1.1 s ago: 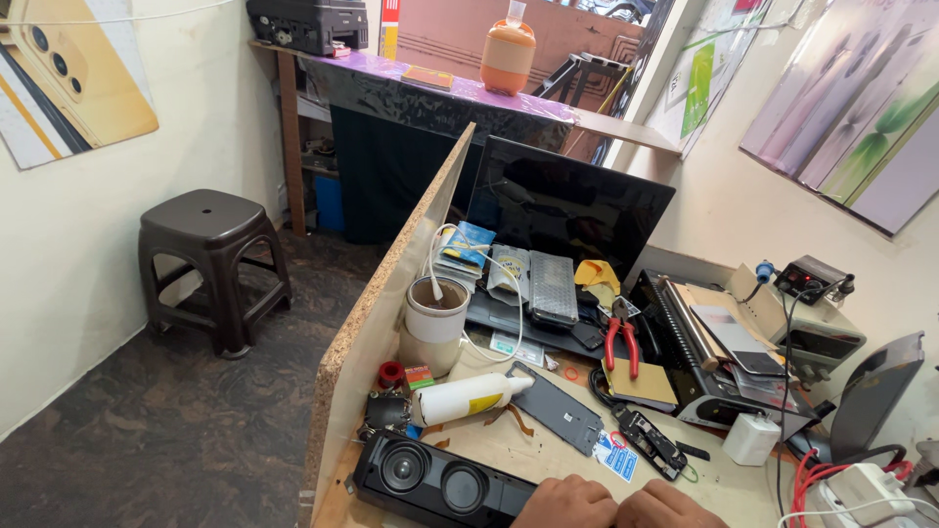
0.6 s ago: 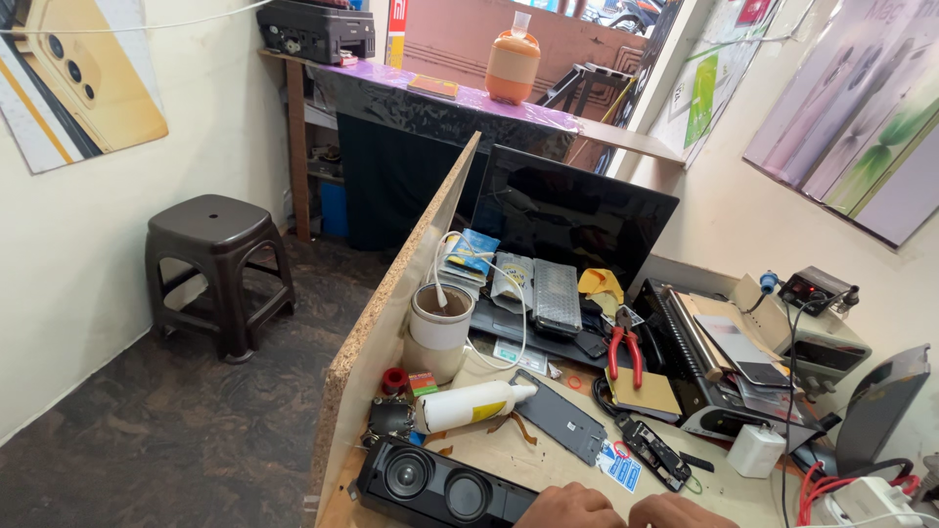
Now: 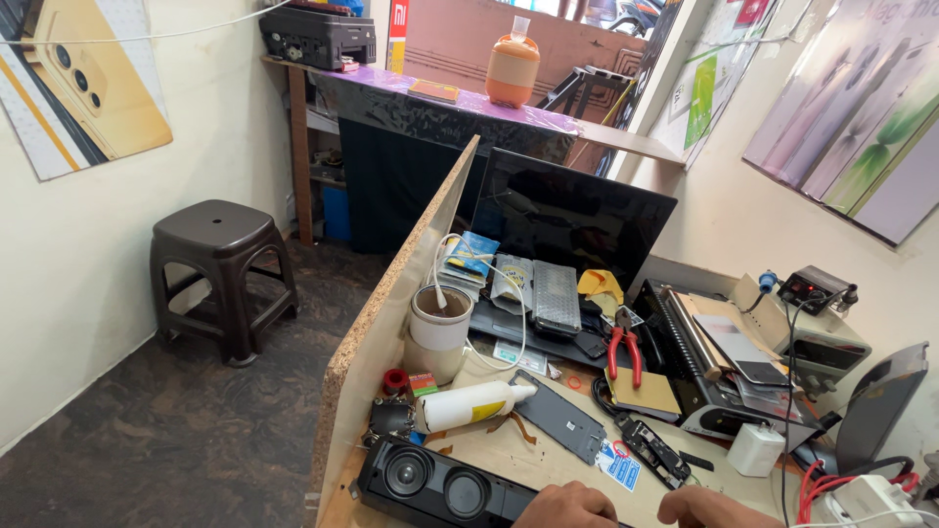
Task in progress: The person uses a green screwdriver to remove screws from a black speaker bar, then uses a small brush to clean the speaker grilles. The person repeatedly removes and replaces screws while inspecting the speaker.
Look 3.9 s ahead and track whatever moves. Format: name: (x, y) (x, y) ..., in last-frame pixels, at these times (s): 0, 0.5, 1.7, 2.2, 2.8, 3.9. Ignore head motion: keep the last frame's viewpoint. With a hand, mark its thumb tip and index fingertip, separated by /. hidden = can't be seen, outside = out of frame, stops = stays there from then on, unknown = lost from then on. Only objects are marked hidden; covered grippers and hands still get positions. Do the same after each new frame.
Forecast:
green screwdriver: hidden outside hidden (631, 481) hidden hidden
left hand: outside outside/(602, 527) (625, 505)/(607, 493) (625, 494)/(606, 490) (624, 482)/(613, 486) (608, 508)/(593, 489)
right hand: outside/(671, 521) outside/(709, 523) (622, 456)/(622, 438) (662, 371)/(674, 354) (611, 453)/(625, 461) (605, 469)/(628, 463)

